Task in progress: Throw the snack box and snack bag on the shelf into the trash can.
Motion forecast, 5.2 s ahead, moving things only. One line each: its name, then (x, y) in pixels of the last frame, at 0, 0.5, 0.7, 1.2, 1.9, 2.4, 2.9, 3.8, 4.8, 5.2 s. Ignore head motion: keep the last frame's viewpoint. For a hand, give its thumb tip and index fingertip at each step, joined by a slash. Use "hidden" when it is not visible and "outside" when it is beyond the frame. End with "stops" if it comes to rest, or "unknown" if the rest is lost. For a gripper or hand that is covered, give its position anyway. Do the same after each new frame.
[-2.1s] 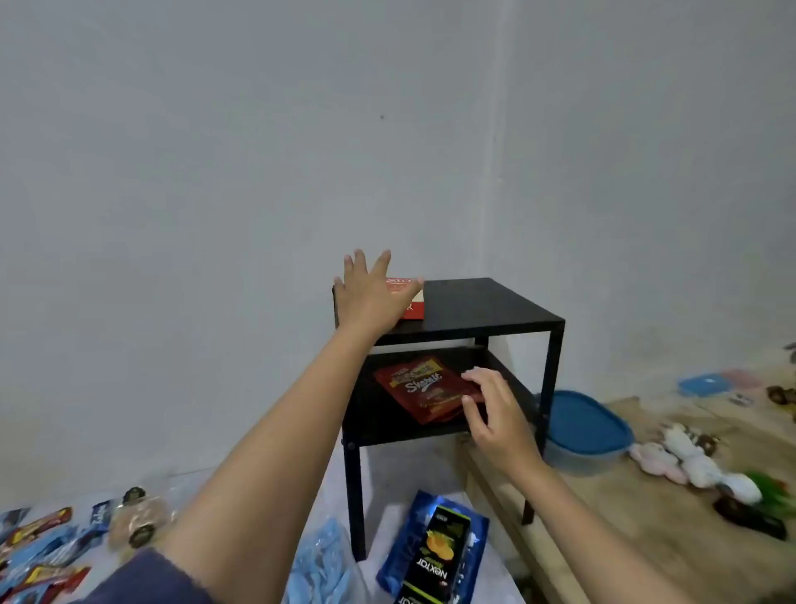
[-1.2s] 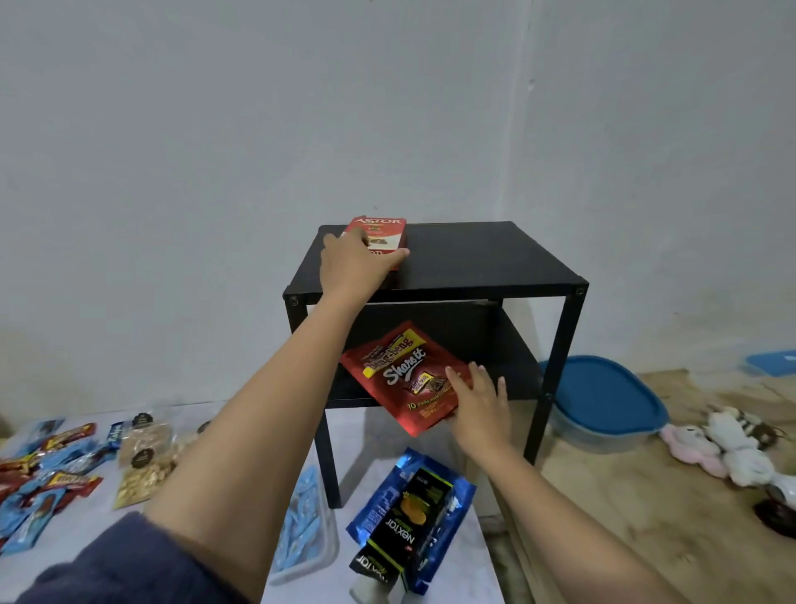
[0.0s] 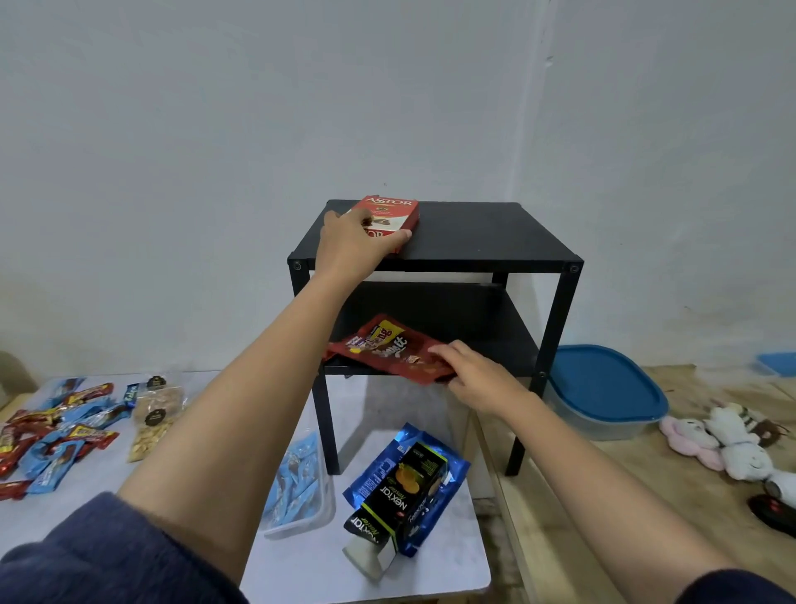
red Astor snack box: (386, 219) (383, 217) (377, 220) (296, 195) hidden hidden outside outside hidden hidden
red Beng-Beng Share It snack bag: (392, 349) (392, 355) (388, 349) (349, 349) hidden hidden outside outside hidden hidden
left hand: (408, 227)/(370, 210) (404, 227)/(366, 206) (399, 229)/(363, 207) (320, 219)/(285, 191) unknown
right hand: (437, 379)/(428, 344) (418, 385)/(430, 342) (429, 374)/(431, 343) (404, 377)/(396, 337) outside unknown

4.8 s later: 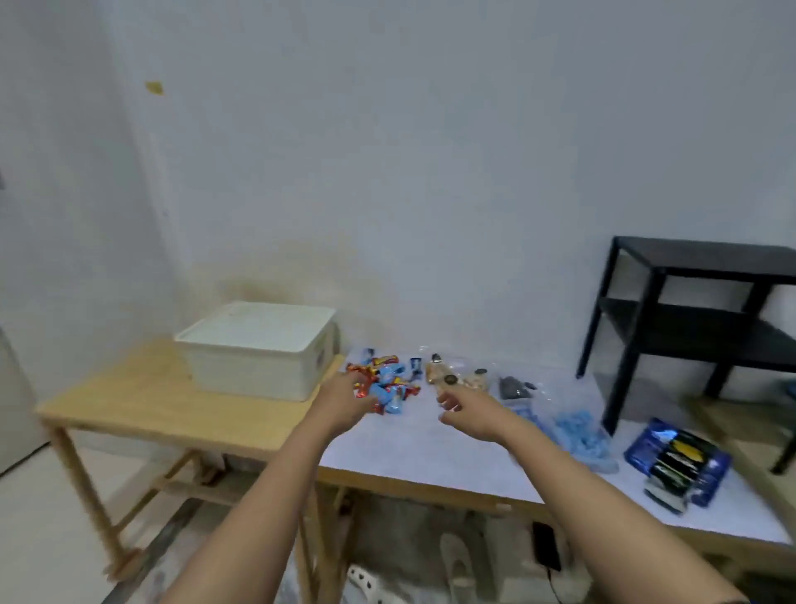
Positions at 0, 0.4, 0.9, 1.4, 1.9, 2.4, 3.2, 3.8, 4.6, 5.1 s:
black Nextar snack box: (679, 467) (679, 467) (679, 467) (670, 447) (669, 443) (670, 442) (704, 415) (604, 411) outside outside
blue Kalpa snack bag: (678, 460) (678, 460) (678, 460) (678, 460) (673, 456) (675, 458) (744, 452) (653, 427) (161, 544) outside
left hand: (370, 396)/(360, 382) (658, 380)/(640, 364) (734, 446)/(711, 422) (688, 465)/(674, 427) (680, 460)/(672, 425) (681, 459)/(672, 423) (725, 443)/(704, 399) (628, 448)/(595, 392) outside outside
right hand: (432, 415)/(431, 402) (731, 411)/(724, 399) (774, 460)/(765, 443) (700, 471)/(725, 441) (703, 451)/(714, 436) (707, 452)/(716, 439) (768, 431)/(766, 400) (680, 403)/(659, 365) (176, 491)/(138, 454) outside

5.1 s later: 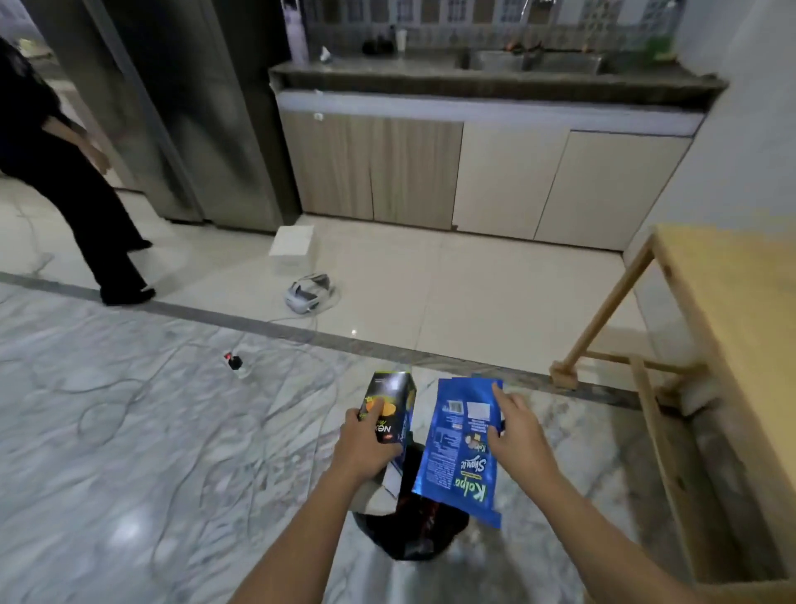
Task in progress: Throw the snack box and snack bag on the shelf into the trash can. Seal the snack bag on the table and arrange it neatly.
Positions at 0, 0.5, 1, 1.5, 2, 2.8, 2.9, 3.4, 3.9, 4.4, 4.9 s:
black Nextar snack box: (387, 423) (402, 483) (411, 495) (423, 485) hidden hidden hidden hidden hidden hidden hidden
blue Kalpa snack bag: (461, 448) (428, 500) hidden hidden hidden hidden hidden hidden hidden hidden hidden
left hand: (401, 447)/(378, 398) (414, 494)/(398, 479) (416, 496)/(404, 484) (420, 395)/(405, 379) (557, 280)/(546, 256) unknown
right hand: (491, 424)/(494, 382) (435, 490)/(437, 462) (424, 510)/(421, 484) (450, 398)/(448, 376) (648, 313)/(650, 286) unknown

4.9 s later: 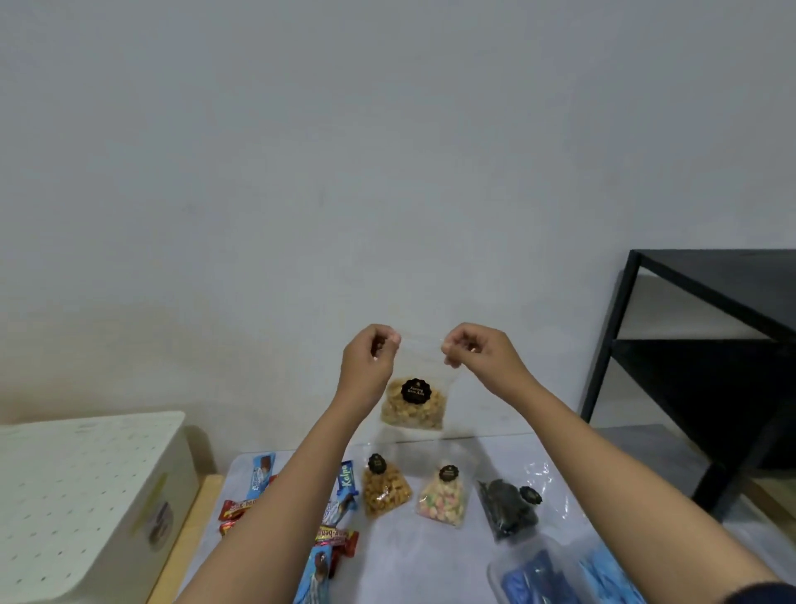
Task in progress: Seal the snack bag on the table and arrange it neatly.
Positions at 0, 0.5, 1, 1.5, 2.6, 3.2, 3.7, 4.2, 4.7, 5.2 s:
clear bag of pale yellow snacks: (414, 396) (427, 393) (430, 390) (436, 387) (438, 375) (418, 374) (398, 377) (401, 386) (395, 395) (403, 424)
left hand: (395, 334)/(400, 340) (423, 336)/(420, 342) (413, 321)/(417, 327) (418, 312)/(421, 319) (420, 304)/(424, 313) (407, 303)/(409, 308) (388, 303)/(392, 306) (403, 312)/(405, 317) (406, 330)/(409, 334) (409, 369)/(411, 372)
right hand: (444, 347)/(445, 354) (446, 337)/(448, 342) (440, 327)/(447, 335) (440, 312)/(440, 321) (432, 301)/(430, 308) (436, 304)/(434, 307) (441, 319)/(442, 308) (432, 327)/(432, 327) (414, 337)/(418, 343) (421, 373)/(421, 378)

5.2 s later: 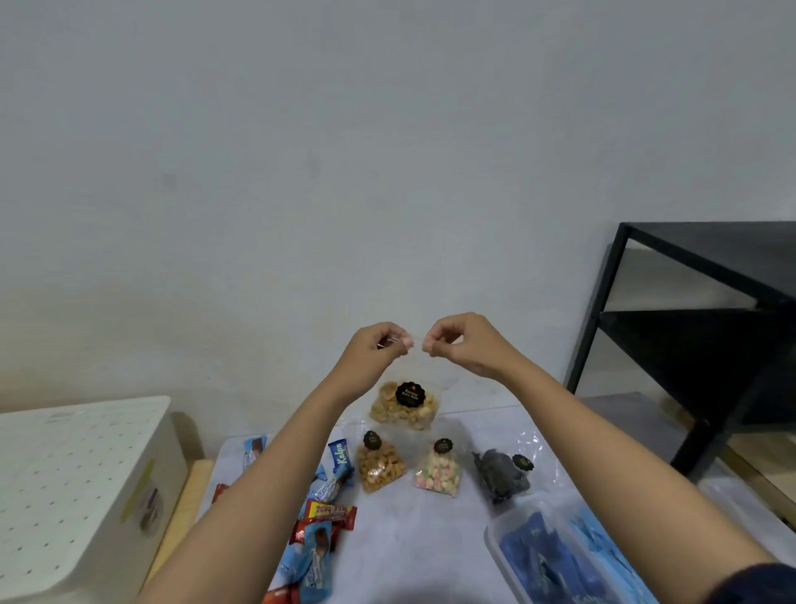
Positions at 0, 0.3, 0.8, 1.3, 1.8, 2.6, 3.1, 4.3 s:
clear bag of pale yellow snacks: (407, 397) (412, 426) (425, 502) (420, 516) (429, 505) (437, 506) (438, 510) (428, 497)
left hand: (410, 343)/(413, 346) (411, 372)/(412, 377) (400, 446)/(391, 451) (400, 473)/(408, 487) (415, 470)/(420, 474) (422, 478)/(429, 480) (426, 484)/(429, 483) (423, 471)/(418, 451)
right hand: (423, 347)/(423, 352) (420, 374)/(420, 382) (421, 457)/(418, 463) (417, 488)/(415, 487) (427, 478)/(431, 475) (440, 495)/(435, 481) (440, 487)/(435, 481) (449, 486)/(440, 477)

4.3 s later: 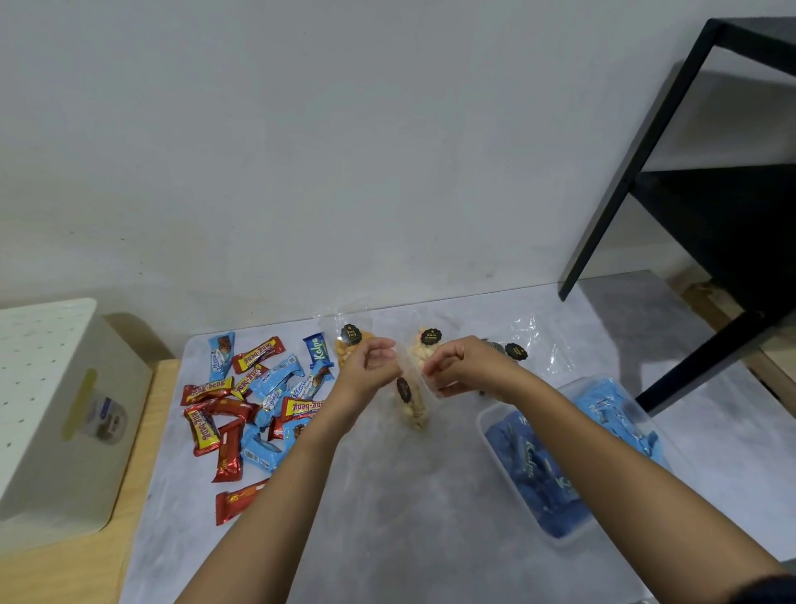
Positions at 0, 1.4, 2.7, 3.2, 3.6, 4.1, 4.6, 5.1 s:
clear bag of pale yellow snacks: (410, 397) (490, 286) (478, 285) stops
clear bag of dark cookies: (505, 351) (505, 351) (505, 351) (463, 326) (362, 380) (376, 395) (407, 391) (402, 392)
left hand: (405, 371)/(400, 348) (478, 263)/(467, 241) (540, 309)/(537, 313) (427, 285)/(436, 282) (319, 344)/(324, 338) (337, 369)/(336, 358) (372, 356)/(376, 347) (370, 350)/(377, 354)
right hand: (435, 386)/(425, 377) (520, 261)/(520, 254) (557, 344)/(561, 334) (476, 293)/(479, 277) (384, 334)/(382, 326) (410, 361)/(414, 351) (441, 352)/(442, 351) (424, 359)/(424, 362)

